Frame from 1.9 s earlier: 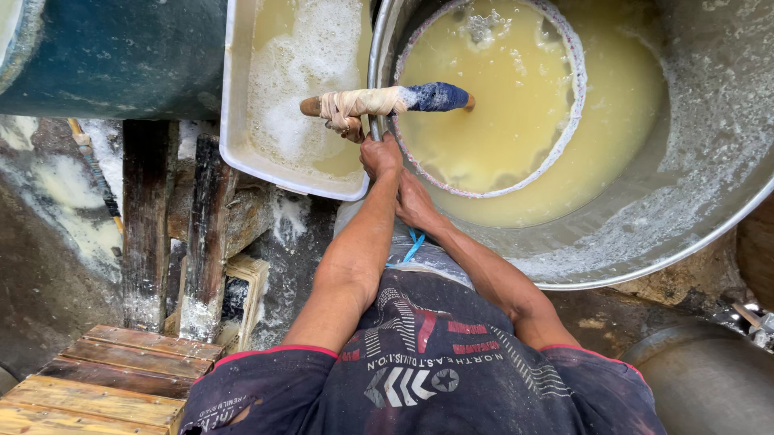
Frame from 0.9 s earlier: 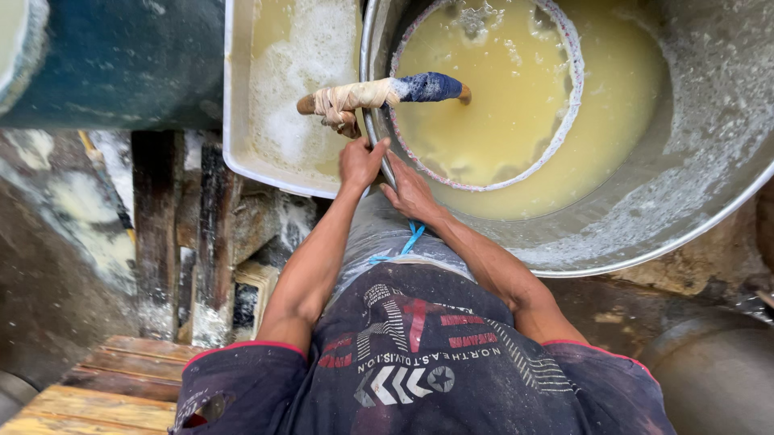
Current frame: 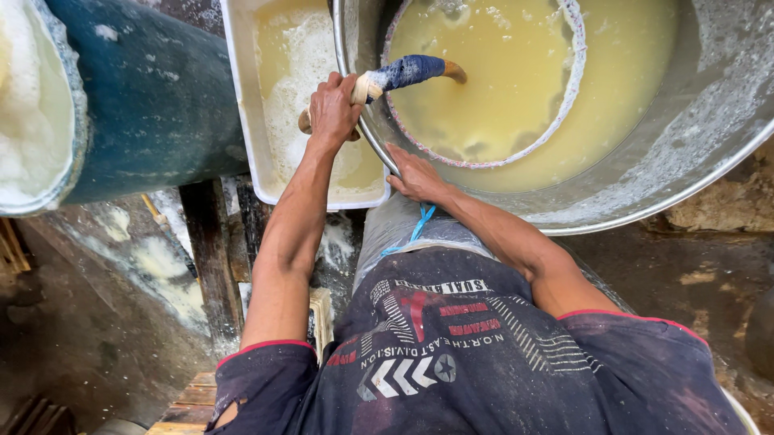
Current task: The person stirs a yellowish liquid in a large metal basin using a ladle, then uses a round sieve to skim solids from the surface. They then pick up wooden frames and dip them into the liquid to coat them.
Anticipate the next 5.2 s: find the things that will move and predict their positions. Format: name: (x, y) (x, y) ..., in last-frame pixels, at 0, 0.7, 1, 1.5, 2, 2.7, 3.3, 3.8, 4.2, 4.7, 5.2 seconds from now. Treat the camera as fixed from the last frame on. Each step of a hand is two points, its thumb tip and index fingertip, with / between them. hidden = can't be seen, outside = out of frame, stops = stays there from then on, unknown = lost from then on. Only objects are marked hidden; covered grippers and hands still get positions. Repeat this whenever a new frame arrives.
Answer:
cloth-wrapped siphon hose: (366, 87) (371, 111) stops
left hand: (357, 107)/(357, 82) (366, 128)/(365, 99) stops

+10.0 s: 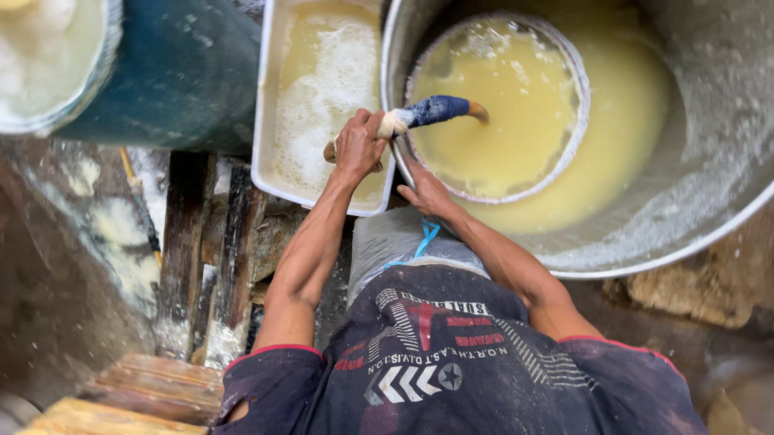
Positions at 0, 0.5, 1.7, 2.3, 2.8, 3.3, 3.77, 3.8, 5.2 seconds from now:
cloth-wrapped siphon hose: (389, 123) (38, 163) (165, 103) stops
large metal ladle: hidden outside outside outside (502, 8) (557, 47) (514, 112) (509, 115) (399, 9)
left hand: (383, 141)/(384, 113) (67, 179)/(18, 160) (274, 112)/(258, 89) (407, 148)/(380, 111) (397, 154)/(372, 124) (396, 152)/(371, 121) (395, 151)/(371, 119) (395, 151)/(371, 118) (338, 153)/(340, 149)
right hand: (402, 189)/(407, 154) (404, 186)/(406, 152) (402, 177)/(414, 169) outside (563, 9)/outside (591, 94)/(607, 86) (525, 154)/(523, 158) (520, 159)/(520, 163) (458, 94)/(460, 96)

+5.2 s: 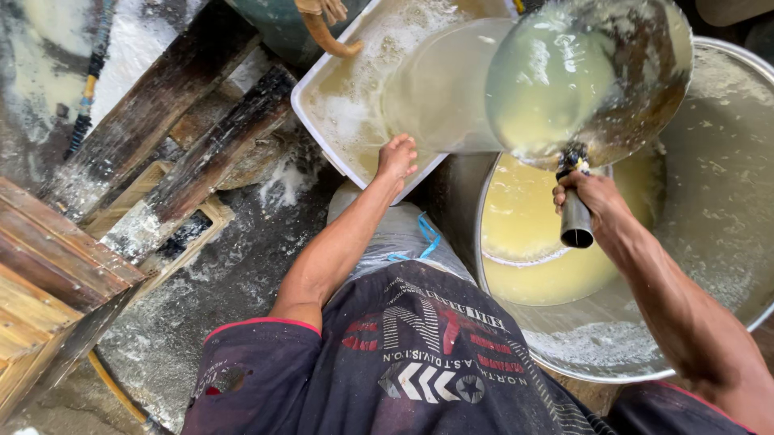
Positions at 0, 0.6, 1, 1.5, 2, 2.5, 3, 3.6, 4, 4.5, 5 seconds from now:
large metal ladle: (587, 87) (723, 167) (648, 201) (590, 205) (542, 193) (592, 171) (607, 117) (678, 106) (681, 194) (622, 199) (550, 195)
left hand: (412, 141)/(410, 136) (471, 174)/(464, 161) (472, 181)/(474, 146) (475, 182)/(476, 146) (477, 180)/(477, 145) (471, 194)/(466, 174) (429, 201)/(424, 187) (470, 189)/(466, 162) (475, 193)/(469, 155) (470, 193)/(469, 155) (480, 191)/(478, 154)
right hand: (566, 180)/(564, 182) (627, 169)/(639, 164) (605, 244)/(614, 246) (557, 245)/(560, 249) (503, 239)/(503, 243) (550, 240)/(554, 250) (577, 200)/(576, 203) (623, 151)/(634, 147) (618, 223)/(627, 217) (589, 245)/(600, 250) (515, 237)/(515, 241)

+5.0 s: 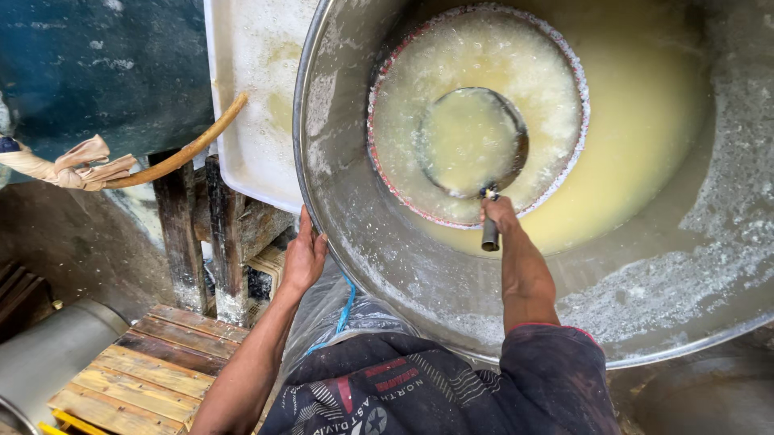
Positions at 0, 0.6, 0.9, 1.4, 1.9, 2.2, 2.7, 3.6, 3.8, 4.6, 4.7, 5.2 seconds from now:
large metal ladle: (474, 146) (422, 147) (406, 127) (304, 96) (455, 132) (521, 124) (490, 173) (422, 111) (413, 95) (225, 183) (245, 188) (302, 187)
left hand: (321, 239)/(300, 204) (339, 229)/(319, 197) (339, 241)/(329, 211) (321, 243)/(315, 215) (347, 229)/(324, 194) (337, 235)/(308, 197) (329, 241)/(299, 204) (340, 236)/(319, 199) (335, 240)/(324, 211) (285, 260)/(278, 244) (283, 260)/(278, 243) (290, 262)/(285, 244)
right hand: (479, 200)/(479, 205) (447, 229)/(450, 239) (448, 222)/(449, 233) (369, 199)/(373, 198) (443, 195)/(446, 187) (534, 203)/(549, 200) (496, 222)/(502, 227) (450, 209)/(450, 218) (451, 204)/(452, 215) (287, 205)/(246, 191) (291, 203)/(253, 185) (322, 188)/(294, 174)

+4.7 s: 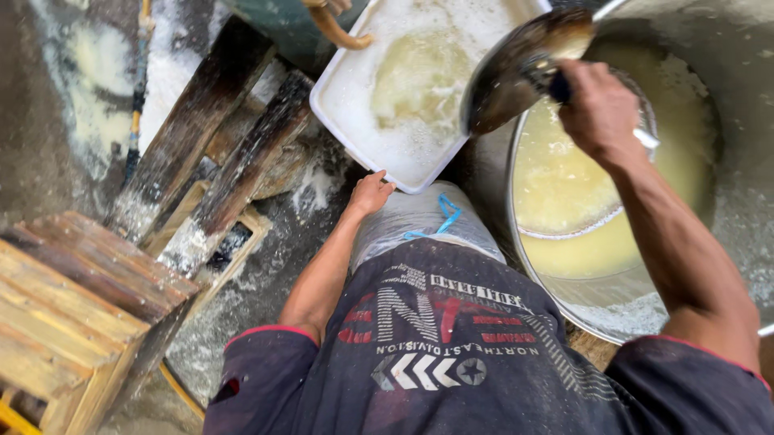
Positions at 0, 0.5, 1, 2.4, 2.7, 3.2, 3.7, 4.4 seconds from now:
large metal ladle: (526, 73) (514, 111) (528, 113) stops
round woven sieve: (571, 169) (571, 169) (571, 169) (549, 154) (555, 155) (563, 154) (586, 158) (612, 161)
left hand: (392, 187)/(381, 171) (401, 190)/(392, 174) (432, 192)/(424, 178) (486, 191)/(472, 201) (480, 192)/(468, 201) (482, 190)/(471, 197) (485, 186)/(474, 194) (498, 185)/(485, 191)
right hand: (570, 101)/(567, 67) (537, 117)/(519, 96) (594, 196)/(602, 196) (548, 233)/(549, 236) (554, 233)/(554, 237) (558, 230)/(562, 229) (581, 222)/(586, 217) (628, 213)/(632, 209)

